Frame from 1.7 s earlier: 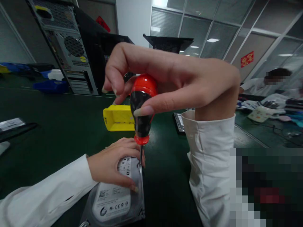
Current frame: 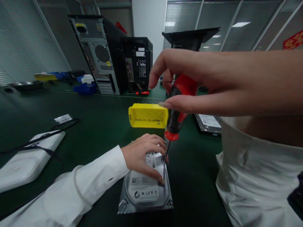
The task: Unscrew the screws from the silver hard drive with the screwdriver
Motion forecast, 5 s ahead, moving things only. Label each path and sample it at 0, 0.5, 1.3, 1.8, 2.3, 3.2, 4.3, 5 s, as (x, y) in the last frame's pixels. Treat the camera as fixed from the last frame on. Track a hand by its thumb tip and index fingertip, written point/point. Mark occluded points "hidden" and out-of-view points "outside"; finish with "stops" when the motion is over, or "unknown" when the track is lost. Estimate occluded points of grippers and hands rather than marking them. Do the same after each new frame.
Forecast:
red and black screwdriver: (177, 116) (173, 114) (168, 114) (177, 115) (175, 116) (175, 114) (177, 113) (178, 113)
left hand: (163, 185)/(168, 164) (162, 188)/(168, 166) (163, 186)/(170, 165) (160, 184)/(168, 165) (160, 183)/(168, 164) (161, 178)/(168, 162) (161, 177)/(167, 163) (161, 176)/(167, 163)
right hand: (170, 102)/(156, 86) (173, 99)/(153, 106) (162, 98)/(142, 98) (176, 105)/(161, 93) (180, 112)/(155, 98) (179, 103)/(163, 94) (184, 99)/(169, 96) (184, 101)/(170, 97)

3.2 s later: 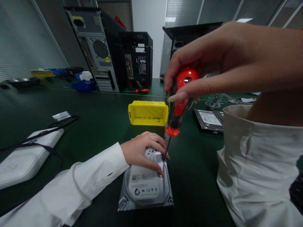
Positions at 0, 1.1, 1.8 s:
right hand: (184, 97)/(165, 89) (189, 93)/(171, 91) (189, 95)/(173, 92)

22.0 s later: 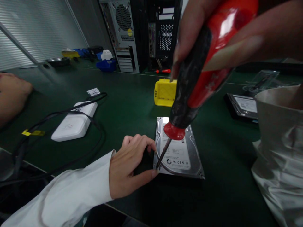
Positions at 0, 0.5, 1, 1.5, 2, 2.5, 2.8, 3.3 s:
left hand: (157, 167)/(155, 152) (154, 165)/(156, 152) (153, 163)/(155, 153) (159, 184)/(156, 172) (165, 207)/(155, 182) (158, 192)/(150, 178) (157, 189)/(152, 176) (155, 185)/(155, 174)

